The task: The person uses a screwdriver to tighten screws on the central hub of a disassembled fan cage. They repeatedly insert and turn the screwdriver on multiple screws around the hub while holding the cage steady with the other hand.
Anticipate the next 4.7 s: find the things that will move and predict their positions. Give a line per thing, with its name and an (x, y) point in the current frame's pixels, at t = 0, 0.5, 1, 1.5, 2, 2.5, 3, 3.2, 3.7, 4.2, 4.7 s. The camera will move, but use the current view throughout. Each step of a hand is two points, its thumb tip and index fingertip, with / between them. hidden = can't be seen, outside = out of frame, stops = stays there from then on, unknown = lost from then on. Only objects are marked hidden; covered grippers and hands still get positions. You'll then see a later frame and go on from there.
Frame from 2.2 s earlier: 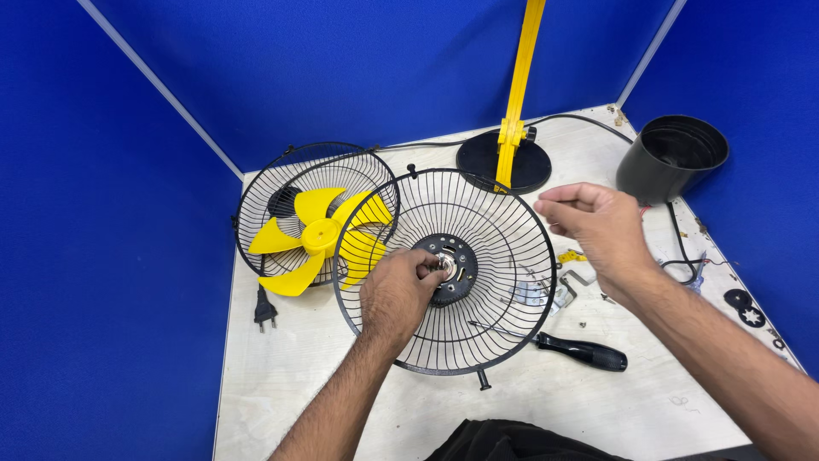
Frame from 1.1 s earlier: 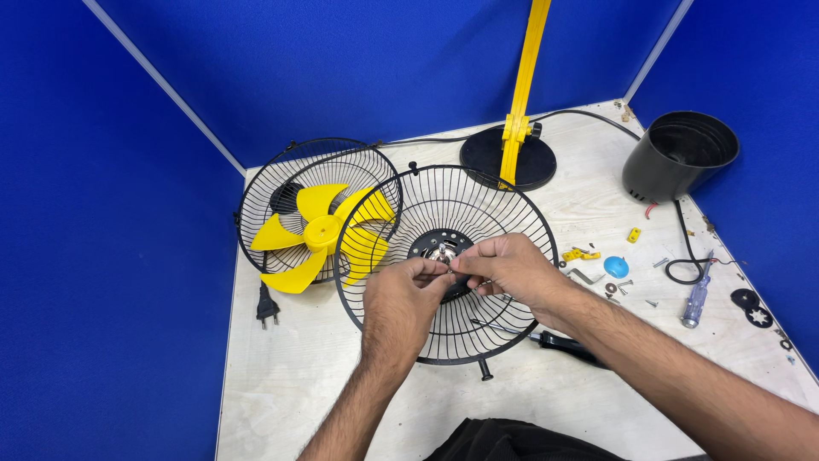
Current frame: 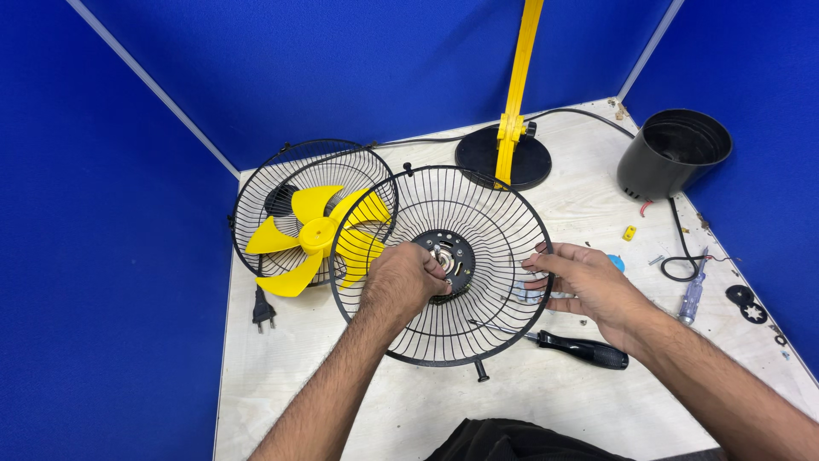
right hand: (535, 259)/(526, 266) (531, 261)/(523, 272) (525, 271)/(528, 262) stops

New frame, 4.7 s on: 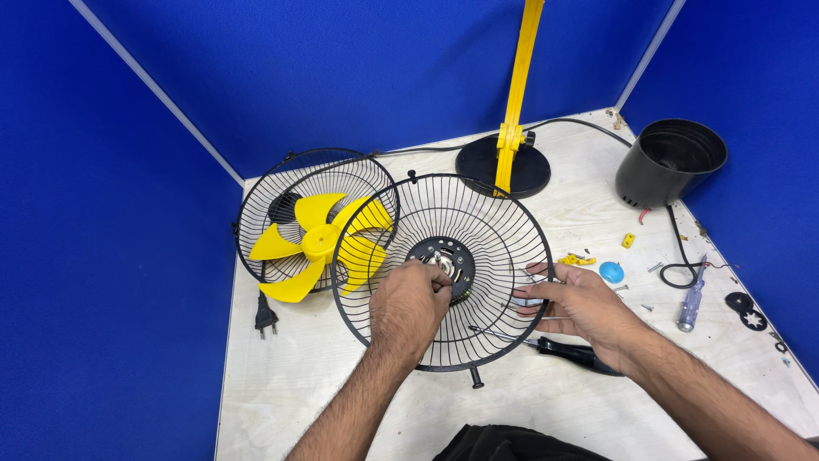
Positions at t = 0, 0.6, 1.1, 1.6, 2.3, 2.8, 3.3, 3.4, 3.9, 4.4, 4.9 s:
left hand: (446, 293)/(443, 294) (446, 292)/(442, 288) (448, 294)/(438, 296) (445, 292)/(437, 294) (463, 263)/(456, 264) (463, 265)/(456, 265) (465, 264)/(464, 262) (463, 265)/(462, 262) (450, 257)/(445, 252) (448, 265)/(445, 255) (445, 266)/(442, 258)
right hand: (525, 284)/(524, 279) (524, 285)/(524, 282) (524, 286)/(525, 280) (525, 284)/(525, 281) (525, 288)/(526, 287) (527, 291)/(526, 293) (561, 275)/(540, 303) (565, 285)/(550, 309) (620, 320)/(607, 318) (643, 317)/(635, 313) (614, 304)/(616, 299)

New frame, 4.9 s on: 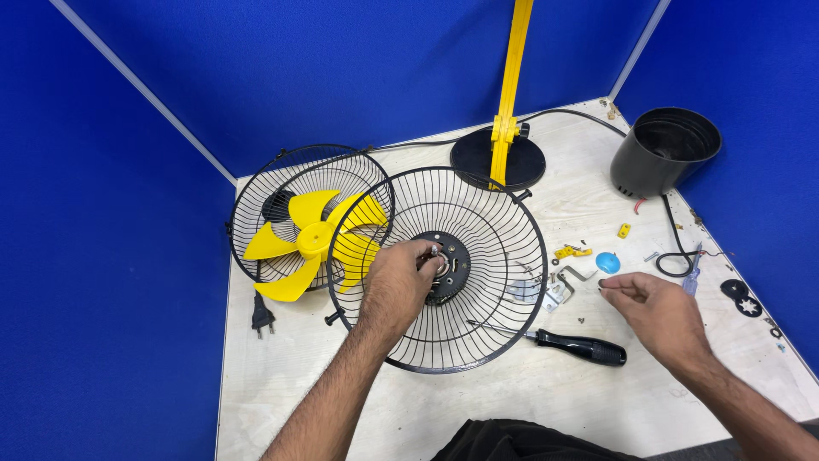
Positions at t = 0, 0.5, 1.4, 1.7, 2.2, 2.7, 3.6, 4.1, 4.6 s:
black-handled screwdriver: (561, 342) (561, 342) (560, 345) (599, 330) (610, 212) (498, 188) (451, 197) (443, 194) (427, 195)
left hand: (439, 262)/(436, 255) (428, 257)/(428, 235) (443, 268)/(430, 267) (439, 267)/(430, 272) (438, 267)/(435, 260) (449, 261)/(440, 256) stops
right hand: (609, 295)/(611, 290) (532, 276)/(534, 267) (570, 361)/(575, 350) (604, 335)/(602, 357) (625, 251)/(649, 219) (520, 196)/(523, 150) (456, 208)/(453, 170) (452, 209)/(459, 182) (437, 219)/(441, 198)

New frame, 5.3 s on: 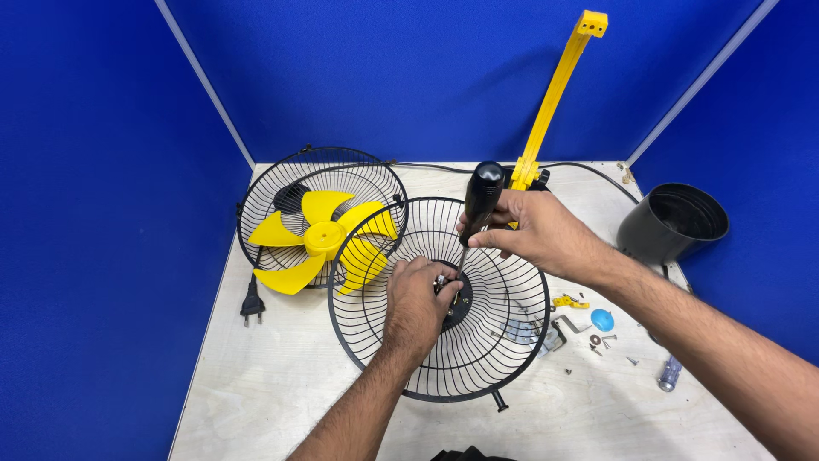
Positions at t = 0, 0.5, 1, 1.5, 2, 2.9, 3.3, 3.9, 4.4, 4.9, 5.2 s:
black-handled screwdriver: (476, 215) (469, 224) (486, 220) (486, 226) (494, 220) (502, 222) (501, 227) (494, 222) (495, 225) (488, 223) (486, 226)
left hand: (459, 287)/(451, 281) (458, 287)/(454, 280) (461, 283)/(453, 279) (461, 284)/(452, 280) (464, 284)/(453, 281) (476, 296)/(455, 281) stops
right hand: (473, 243)/(467, 226) (464, 246)/(456, 229) (468, 246)/(460, 227) (460, 251)/(456, 225) (472, 239)/(466, 212) (472, 239)/(484, 236) (492, 255)/(476, 236) (478, 242)/(478, 224) (471, 245)/(479, 228) (468, 247)/(494, 228) (480, 251)/(470, 229)

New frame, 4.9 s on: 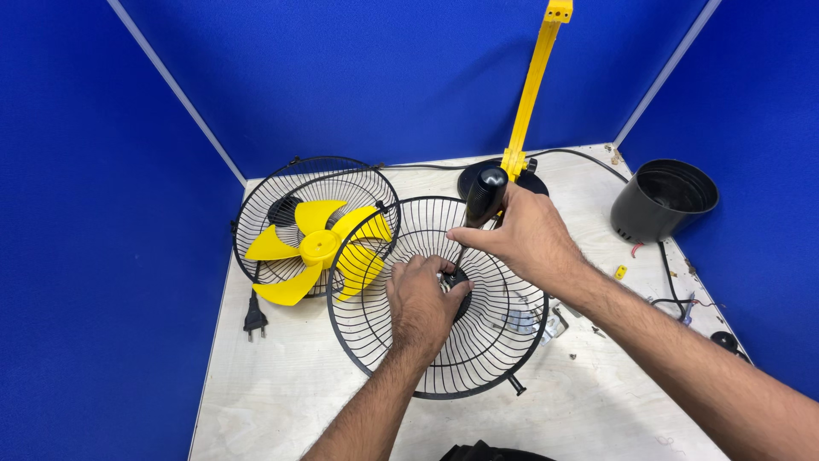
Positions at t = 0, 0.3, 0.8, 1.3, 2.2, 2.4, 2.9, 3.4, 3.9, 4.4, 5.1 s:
right hand: (460, 240)/(484, 220) (471, 244)/(460, 223) (473, 236)/(464, 217) (460, 230)/(464, 218) (472, 244)/(482, 224) (468, 239)/(467, 218) (467, 237)/(467, 216) (475, 238)/(471, 213) (467, 237)/(464, 221) stops

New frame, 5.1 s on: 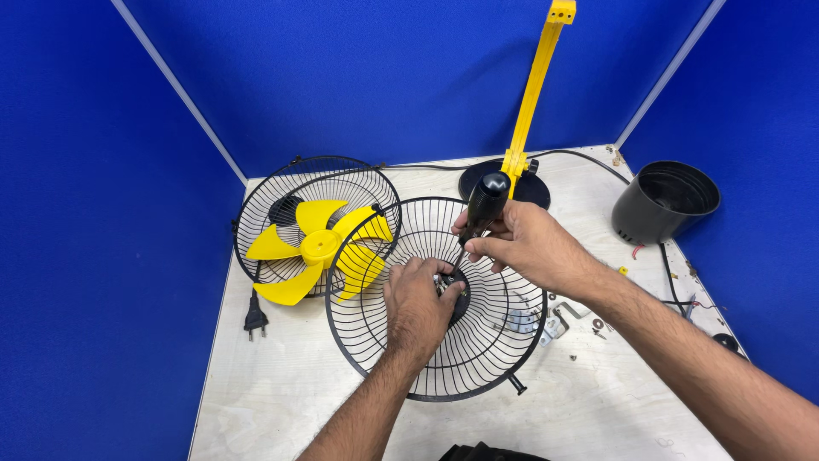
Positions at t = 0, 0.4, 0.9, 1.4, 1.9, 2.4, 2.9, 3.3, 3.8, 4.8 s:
black-handled screwdriver: (477, 219) (472, 222) (469, 218) (496, 204) (503, 230) (486, 239) (482, 241) (471, 244) (463, 240) (474, 237)
left hand: (462, 287)/(448, 275) (461, 285)/(446, 272) (461, 287)/(447, 274) (454, 310)/(445, 267) (454, 312)/(448, 299) (457, 312)/(448, 299) (458, 315)/(446, 303) (457, 315)/(445, 302) (459, 315)/(445, 303) (457, 308)/(447, 298)
right hand: (468, 245)/(462, 228) (464, 247)/(459, 228) (463, 244)/(466, 222) (485, 227)/(483, 209) (489, 257)/(486, 241) (481, 265)/(469, 250) (469, 273)/(493, 252) (464, 274)/(452, 255) (459, 276)/(447, 255) (463, 267)/(484, 243)

